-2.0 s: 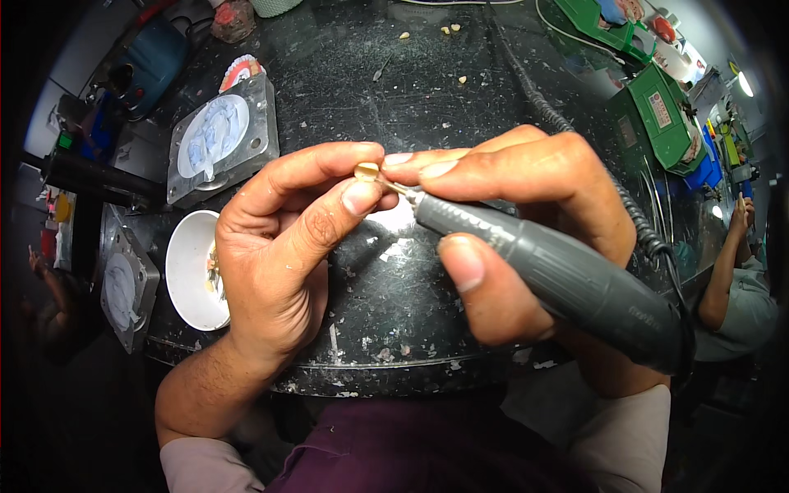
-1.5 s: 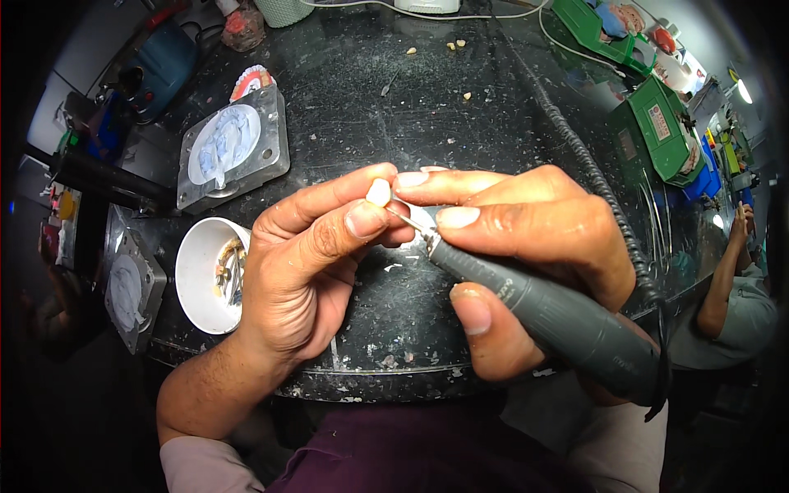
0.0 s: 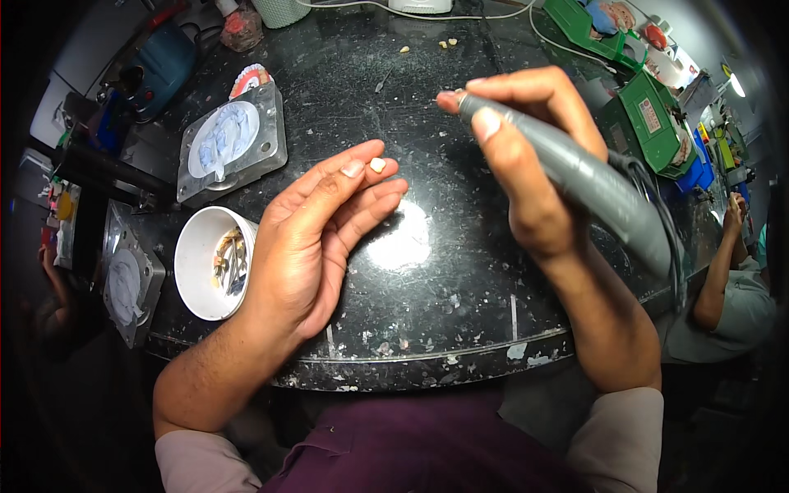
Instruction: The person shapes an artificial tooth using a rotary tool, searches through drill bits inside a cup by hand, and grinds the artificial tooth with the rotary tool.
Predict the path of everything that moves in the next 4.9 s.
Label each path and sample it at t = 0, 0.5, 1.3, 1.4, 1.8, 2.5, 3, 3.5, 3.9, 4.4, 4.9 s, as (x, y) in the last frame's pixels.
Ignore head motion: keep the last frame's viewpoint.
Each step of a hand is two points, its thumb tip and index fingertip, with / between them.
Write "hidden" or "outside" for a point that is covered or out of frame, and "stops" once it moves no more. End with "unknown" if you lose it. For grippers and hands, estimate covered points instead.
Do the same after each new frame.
dark grey rotary handpiece: (570, 170) (591, 95) (578, 89) (585, 98) (522, 209) (538, 219) (547, 221) (553, 241) (549, 237) (546, 246) (550, 250)
small ivory artificial tooth: (377, 164) (411, 178) stops
small ivory artificial tooth: (404, 49) (404, 49) (401, 97) (401, 106) (398, 155) (407, 166) (409, 164) (399, 172) (399, 184) (392, 189) (393, 189)
left hand: (350, 162)/(376, 147) (300, 111)/(314, 132) (418, 29)/(408, 22) (453, 22)/(445, 21) (377, 137)/(403, 121) (379, 165)/(402, 142) (384, 177)/(404, 146) (366, 185)/(387, 149) (362, 190)/(387, 159) (361, 195)/(388, 162) (366, 197)/(388, 160)
right hand: (485, 119)/(482, 95) (533, 55)/(534, 58) (541, 34)/(536, 32) (543, 33)/(537, 26) (436, 161)/(438, 109) (442, 181)/(463, 132) (455, 200)/(472, 133) (467, 245)/(490, 175) (469, 248)/(483, 169) (464, 266)/(482, 176) (462, 261)/(481, 181)

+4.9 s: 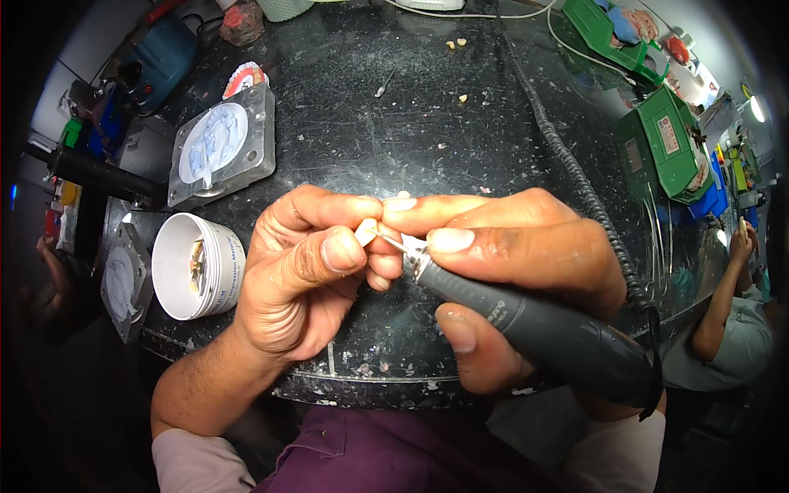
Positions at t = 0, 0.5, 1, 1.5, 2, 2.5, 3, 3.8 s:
dark grey rotary handpiece: (536, 330) (542, 333) (551, 332) (556, 330) (557, 331) (560, 333) (555, 327) (552, 328)
small ivory artificial tooth: (366, 232) (366, 239) (364, 252) (370, 261) (371, 261) (375, 251) (375, 244) (361, 209)
left hand: (336, 238)/(363, 194) (337, 247)/(357, 205) (339, 259)/(352, 210) (349, 283)/(350, 236) (353, 278)/(352, 233) (347, 262)/(359, 225) (344, 257)/(356, 215) (309, 181)/(363, 185)
right hand: (435, 327)/(465, 239) (436, 324)/(469, 245) (442, 336)/(475, 252) (449, 332)/(473, 250) (442, 328)/(468, 250) (461, 330)/(484, 251) (445, 321)/(471, 242) (450, 316)/(486, 234)

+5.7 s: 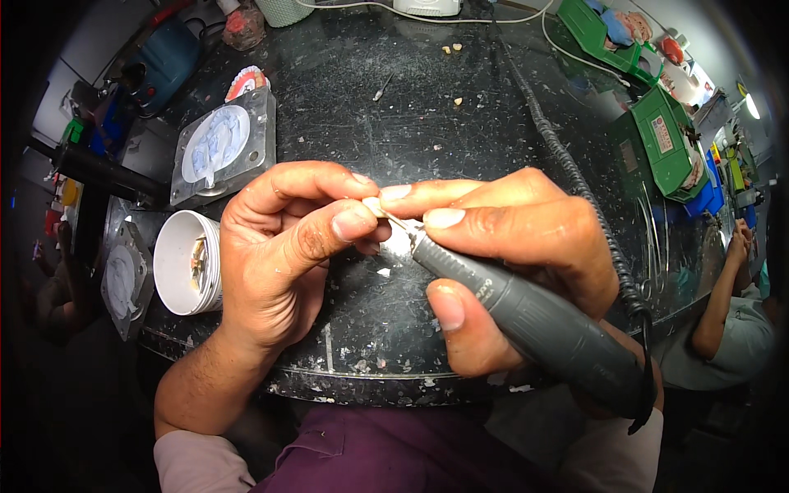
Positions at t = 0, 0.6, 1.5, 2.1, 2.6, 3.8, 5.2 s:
dark grey rotary handpiece: (530, 314) (540, 299) (541, 297) (546, 292) (544, 293) (544, 281) (545, 296)
left hand: (348, 213)/(352, 177) (341, 198)/(364, 173) (344, 214)/(356, 184) (349, 213)/(351, 183) (346, 212)/(348, 186) (340, 193)/(370, 175) (346, 184)/(375, 169)
right hand: (438, 279)/(461, 222) (447, 261)/(469, 204) (444, 261)/(465, 205) (440, 259)/(459, 207) (441, 257)/(455, 207) (448, 246)/(465, 193) (449, 260)/(463, 203)

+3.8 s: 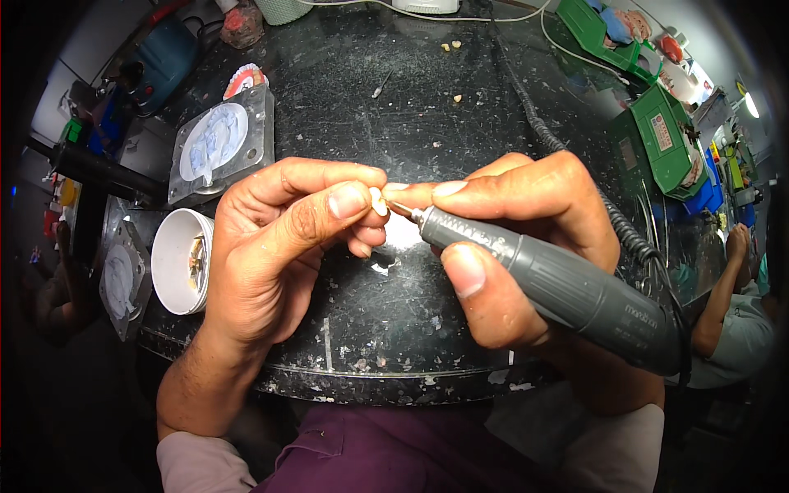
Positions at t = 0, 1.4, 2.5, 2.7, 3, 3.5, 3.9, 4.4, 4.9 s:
dark grey rotary handpiece: (549, 279) (549, 293) (530, 281) (530, 281) (526, 288) (534, 286) (553, 266) (545, 297) (546, 292)
small ivory artificial tooth: (377, 201) (382, 191) (374, 185) (375, 185) (373, 183) (376, 193) (378, 206) (371, 199) (379, 205)
left hand: (340, 189)/(370, 171) (346, 181)/(376, 165) (347, 194)/(376, 153) (347, 197)/(376, 155) (343, 194)/(378, 153) (345, 205)/(380, 161) (351, 216)/(377, 173) (360, 222)/(360, 158) (367, 228)/(362, 159)
right hand: (450, 242)/(468, 189) (451, 257)/(466, 199) (440, 251)/(458, 184) (437, 253)/(456, 189) (435, 252)/(455, 189) (435, 256)/(455, 192) (454, 250)/(463, 190) (454, 285)/(481, 200) (447, 285)/(474, 202)

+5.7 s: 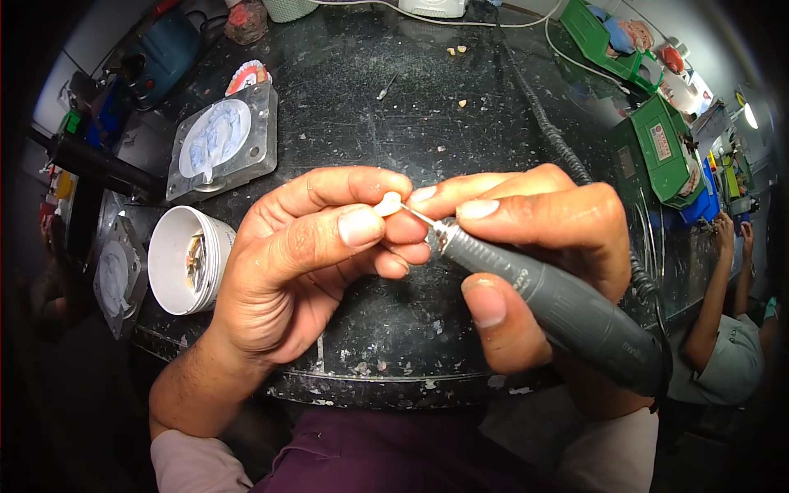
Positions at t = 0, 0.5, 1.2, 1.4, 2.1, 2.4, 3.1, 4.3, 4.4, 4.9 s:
dark grey rotary handpiece: (555, 298) (563, 289) (555, 295) (546, 310) (537, 315) (566, 328) (563, 325) (556, 318) (556, 319) (550, 325)
small ivory artificial tooth: (388, 205) (389, 204) (384, 183) (385, 186) (390, 199) (394, 217) (399, 221) (395, 210) stops
left hand: (356, 208)/(393, 176) (365, 216)/(388, 169) (349, 190)/(365, 169) (347, 198)/(367, 169) (354, 213)/(367, 180) (370, 244)/(374, 195) (368, 259)/(381, 202) (367, 229)/(367, 186) (367, 230)/(368, 188) (368, 223)/(368, 177)
right hand: (463, 295)/(492, 212) (468, 283)/(492, 202) (470, 284)/(500, 199) (452, 277)/(482, 211) (440, 285)/(472, 215) (483, 325)/(510, 246) (472, 298)/(497, 231) (460, 290)/(485, 221) (462, 296)/(488, 226) (454, 285)/(481, 222)

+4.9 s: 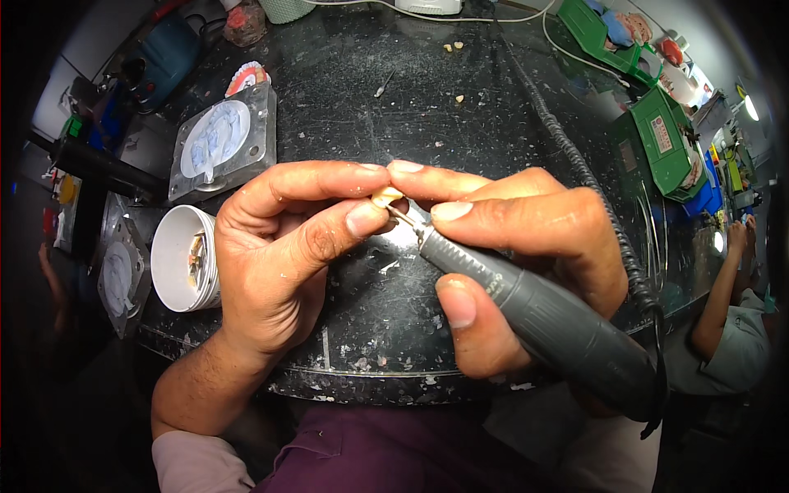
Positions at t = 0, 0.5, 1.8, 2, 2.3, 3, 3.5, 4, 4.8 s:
dark grey rotary handpiece: (542, 314) (543, 313) (560, 268) (626, 160) (601, 130) (606, 110) (608, 112) (573, 242) (518, 304)
small ivory artificial tooth: (387, 196) (375, 192) (353, 160) (344, 141) (344, 186) stops
small ivory artificial tooth: (457, 44) (457, 44) (457, 44) (457, 44) (457, 44) hidden hidden (400, 181) (372, 216)
left hand: (360, 216)/(358, 171) (341, 209)/(362, 159) (310, 166)/(343, 144) (324, 135)/(332, 127) (338, 161)/(335, 155) (448, 36)/(444, 22) (453, 37)/(450, 30) (344, 150)/(362, 128) (355, 227)/(382, 184)
right hand: (444, 275)/(469, 211) (446, 292)/(482, 214) (484, 208)/(502, 137) (560, 83)/(543, 60) (525, 68)/(529, 69) (557, 53)/(557, 63) (558, 58)/(560, 65) (465, 182)/(479, 134) (446, 319)/(477, 217)

